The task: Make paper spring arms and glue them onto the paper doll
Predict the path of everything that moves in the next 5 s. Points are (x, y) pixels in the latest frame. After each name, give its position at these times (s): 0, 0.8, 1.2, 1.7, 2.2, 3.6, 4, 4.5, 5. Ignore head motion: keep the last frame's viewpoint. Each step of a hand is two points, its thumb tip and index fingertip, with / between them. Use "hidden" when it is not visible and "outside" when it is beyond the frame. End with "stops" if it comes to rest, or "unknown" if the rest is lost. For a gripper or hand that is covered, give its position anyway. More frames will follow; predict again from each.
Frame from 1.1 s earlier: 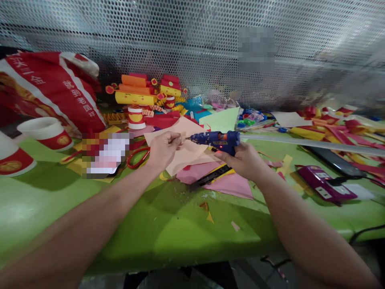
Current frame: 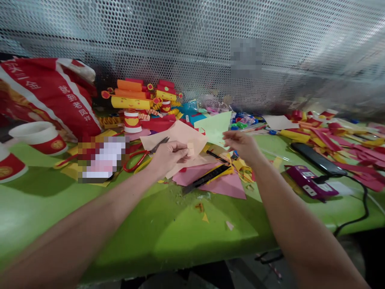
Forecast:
peach paper spring: (190, 149) (195, 158) (194, 161) (194, 160) (194, 158) stops
left hand: (189, 151)/(189, 151) (197, 160)/(198, 159) (194, 160)/(197, 158) (196, 165)/(197, 159) (193, 163)/(196, 149) (195, 160)/(194, 161) stops
right hand: (225, 141)/(222, 136) (202, 161)/(193, 160) (201, 161)/(191, 164) (201, 160)/(192, 164) (194, 160)/(194, 161) stops

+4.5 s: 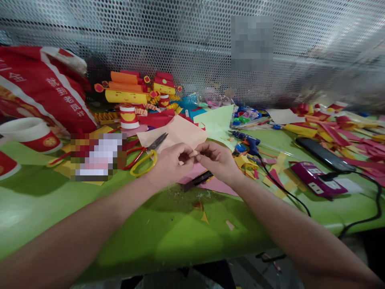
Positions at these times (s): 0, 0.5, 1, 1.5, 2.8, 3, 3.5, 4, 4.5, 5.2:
left hand: (192, 159)/(192, 159) (193, 159)/(192, 160) (192, 155)/(191, 160) (190, 155)/(191, 160) (195, 149)/(198, 147) (200, 160)/(201, 148) (194, 159)/(193, 152) (191, 159)/(193, 152) (187, 158)/(190, 149) (187, 155)/(190, 150)
right hand: (196, 158)/(194, 155) (196, 158)/(193, 158) (192, 160)/(192, 158) (192, 158)/(192, 157) (195, 155)/(194, 158) (199, 157)/(195, 157) (203, 145)/(195, 147) (193, 157)/(193, 148) (196, 156)/(195, 144) (228, 128)/(227, 124)

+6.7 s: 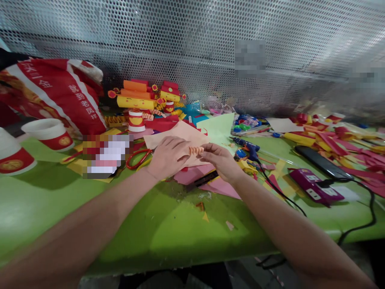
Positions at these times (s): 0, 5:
peach paper spring: (196, 151) (159, 114)
paper cup doll with yellow face and orange hat: (136, 104) (148, 100)
left hand: (187, 154)/(191, 145) (141, 119)/(138, 118)
right hand: (199, 154)/(200, 150) (146, 119)/(154, 106)

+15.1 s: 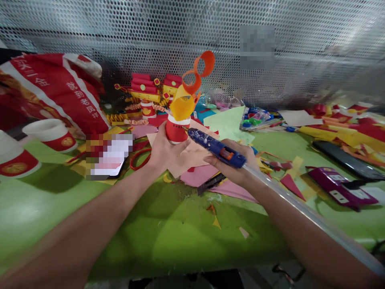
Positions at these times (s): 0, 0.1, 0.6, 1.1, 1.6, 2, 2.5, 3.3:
right hand: (204, 158)/(215, 157) (203, 159)/(215, 157) (204, 156)/(221, 158) (204, 157)/(221, 159) stops

